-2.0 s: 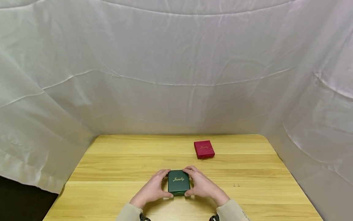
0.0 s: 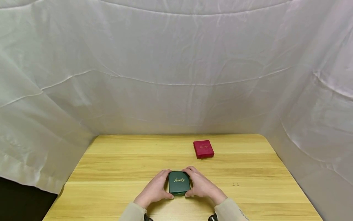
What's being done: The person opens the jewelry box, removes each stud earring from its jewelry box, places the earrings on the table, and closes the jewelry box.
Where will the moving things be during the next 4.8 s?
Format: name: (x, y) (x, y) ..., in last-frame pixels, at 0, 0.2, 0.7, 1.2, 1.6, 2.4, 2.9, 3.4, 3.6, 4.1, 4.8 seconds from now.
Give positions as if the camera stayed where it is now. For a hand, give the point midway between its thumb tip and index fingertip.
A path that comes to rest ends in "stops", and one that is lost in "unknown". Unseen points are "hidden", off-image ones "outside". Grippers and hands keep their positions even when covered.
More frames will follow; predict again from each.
green jewelry box lid: (179, 182) (179, 182) (179, 181) (179, 181) (180, 182) (196, 182) (207, 181) (216, 181) (218, 180) stops
green jewelry box base: (179, 192) (179, 192) (179, 191) (179, 191) (180, 192) (195, 192) (207, 192) (216, 192) (218, 191) stops
left hand: (174, 183) (174, 183) (174, 181) (174, 181) (174, 183) (189, 183) (200, 182) (209, 185) (210, 185) (211, 185) (213, 185)
right hand: (184, 183) (184, 183) (184, 183) (183, 182) (184, 183) (200, 181) (211, 181) (220, 181) (222, 180) stops

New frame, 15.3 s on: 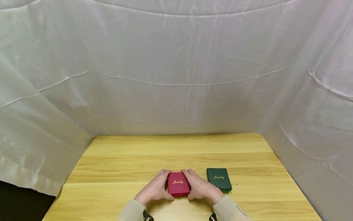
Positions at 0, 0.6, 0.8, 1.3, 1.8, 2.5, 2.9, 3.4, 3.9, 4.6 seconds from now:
red jewelry box lid: (178, 183) (178, 183) (178, 183) (178, 183) (178, 183) (178, 183) (179, 182) (178, 181) (176, 178) (160, 164)
red jewelry box base: (179, 195) (179, 195) (179, 195) (179, 195) (179, 195) (179, 194) (179, 194) (179, 194) (178, 192) (178, 184)
left hand: (174, 185) (174, 185) (174, 185) (174, 185) (174, 186) (174, 185) (174, 184) (173, 182) (171, 178) (156, 166)

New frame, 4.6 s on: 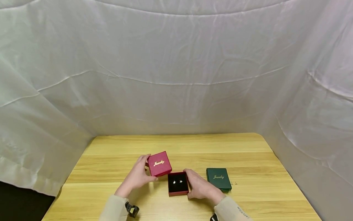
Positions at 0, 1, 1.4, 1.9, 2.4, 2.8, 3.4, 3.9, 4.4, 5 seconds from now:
red jewelry box lid: (159, 164) (154, 159) stops
left hand: (155, 166) (150, 161) (149, 159) (149, 162) (155, 166) (168, 174) (174, 178) (176, 181) stops

